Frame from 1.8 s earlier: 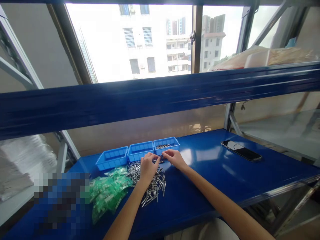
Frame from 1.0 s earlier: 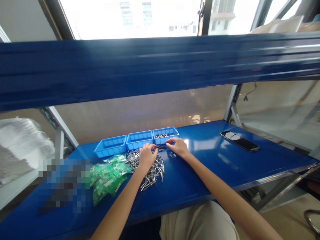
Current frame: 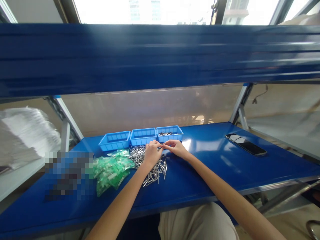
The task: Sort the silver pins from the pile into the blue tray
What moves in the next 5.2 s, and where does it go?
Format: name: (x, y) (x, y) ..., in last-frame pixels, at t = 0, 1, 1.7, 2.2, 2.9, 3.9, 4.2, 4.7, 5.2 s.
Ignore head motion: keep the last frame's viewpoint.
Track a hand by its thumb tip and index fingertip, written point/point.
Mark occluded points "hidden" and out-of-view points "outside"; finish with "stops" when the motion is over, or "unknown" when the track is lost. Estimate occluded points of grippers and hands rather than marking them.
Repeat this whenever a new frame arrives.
silver pin: hidden hidden hidden (163, 147) (163, 143) (164, 143) (166, 133) hidden hidden
left hand: (163, 146)/(164, 148) (160, 143)/(160, 143) (158, 145)/(159, 144) (161, 150)/(161, 148) (161, 144)/(161, 145) (160, 143)/(161, 142) (153, 138)/(153, 137) (151, 135)/(154, 138) (164, 148)/(164, 146)
right hand: (164, 145)/(163, 146) (166, 142)/(166, 143) (167, 140)/(166, 137) (164, 148)/(165, 148) (165, 141)/(164, 141) (167, 140)/(167, 141) (171, 134)/(170, 129) (165, 147)/(166, 148) (164, 144)/(163, 145)

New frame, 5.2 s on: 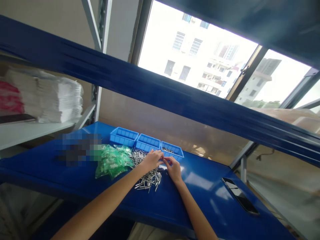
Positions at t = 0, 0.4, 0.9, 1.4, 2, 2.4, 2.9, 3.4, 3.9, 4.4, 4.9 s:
silver pin: (163, 159) (162, 157) (162, 160) (171, 169) (169, 171) (163, 156) (162, 151) (163, 150) (162, 150) (171, 149) (172, 148)
left hand: (163, 162)/(163, 160) (160, 157)/(160, 158) (157, 153)/(159, 147) (143, 165)/(147, 153) (149, 171)/(152, 165) (163, 160)/(166, 158) (160, 149)/(160, 152) (163, 149)/(162, 151) (162, 151)/(160, 155) (159, 151)/(160, 149) (159, 151)/(160, 150)
right hand: (164, 159)/(162, 159) (165, 158)/(163, 159) (165, 160)/(163, 161) (172, 170)/(171, 171) (169, 171)/(170, 174) (163, 156)/(162, 156) (163, 153)/(161, 153) (165, 153)/(163, 152) (163, 151)/(161, 152) (172, 147)/(171, 148) (174, 148)/(174, 148)

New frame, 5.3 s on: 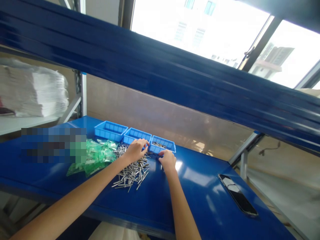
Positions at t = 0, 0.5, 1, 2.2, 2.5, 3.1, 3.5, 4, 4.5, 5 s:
silver pin: hidden hidden (153, 152) (152, 144) (159, 144) hidden hidden hidden hidden hidden
silver pin: hidden hidden hidden hidden hidden hidden (148, 155) (148, 153) (152, 145) (152, 145)
left hand: (147, 147)/(149, 146) (147, 146)/(149, 147) (151, 154)/(153, 153) (151, 144)/(150, 143) (145, 140)/(144, 139) (146, 147)/(148, 147) (146, 154)/(148, 153) (146, 153)/(146, 153) (152, 146)/(150, 148) (151, 145)/(150, 145)
right hand: (162, 159)/(158, 155) (160, 159)/(159, 155) (155, 154)/(153, 153) (156, 143)/(155, 144) (160, 144)/(159, 142) (150, 156)/(150, 153) (150, 157)/(149, 154) (151, 154)/(149, 152) (155, 144)/(156, 144) (154, 146)/(154, 146)

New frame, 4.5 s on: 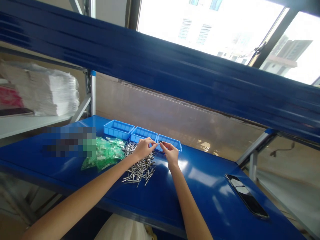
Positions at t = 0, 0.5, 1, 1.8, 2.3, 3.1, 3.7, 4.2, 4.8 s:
silver pin: hidden hidden hidden hidden hidden (155, 150) (158, 145) (157, 143) (160, 143)
left hand: (158, 145)/(156, 147) (157, 143)/(156, 144) (153, 147)/(154, 144) (156, 155)/(157, 156) (155, 154)/(156, 157) (155, 149)/(155, 151) (158, 147)/(156, 149) (157, 143)/(155, 144) (159, 145)/(158, 147)
right hand: (161, 142)/(161, 143) (160, 144)/(160, 144) (168, 141)/(167, 141) (161, 154)/(160, 152) (161, 155)/(160, 153) (158, 150)/(157, 152) (161, 143)/(160, 146) (160, 144)/(159, 145) (162, 143)/(162, 144)

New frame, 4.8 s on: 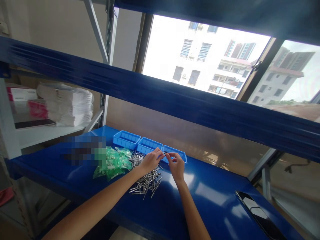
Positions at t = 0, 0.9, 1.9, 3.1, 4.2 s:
silver pin: hidden hidden (159, 164) hidden (163, 156)
left hand: (164, 156)/(164, 157) (157, 150)/(155, 153) (159, 164)/(159, 163) (157, 162)/(159, 161) (162, 156)/(161, 157)
right hand: (168, 153)/(167, 155) (169, 154)/(168, 154) (161, 166)/(161, 164) (166, 166)/(166, 165) (164, 157)/(163, 157)

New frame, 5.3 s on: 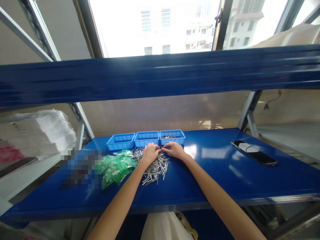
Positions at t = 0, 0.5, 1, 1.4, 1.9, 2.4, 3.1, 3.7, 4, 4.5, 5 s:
left hand: (160, 149)/(160, 150) (156, 149)/(159, 147) (161, 145)/(161, 146) (161, 142)/(162, 145) (162, 143)/(162, 143) (159, 141)/(158, 141) (159, 142)/(158, 142) (164, 148)/(161, 152) (163, 158)/(162, 155) (161, 153)/(162, 151) (161, 146)/(161, 146)
right hand: (162, 149)/(163, 150) (164, 150)/(164, 150) (163, 142)/(163, 144) (165, 138)/(165, 140) (164, 139)/(164, 141) (163, 140)/(163, 142) (163, 141)/(162, 139) (163, 156)/(163, 154) (163, 155)/(163, 154) (163, 150)/(164, 153) (163, 156)/(163, 153)

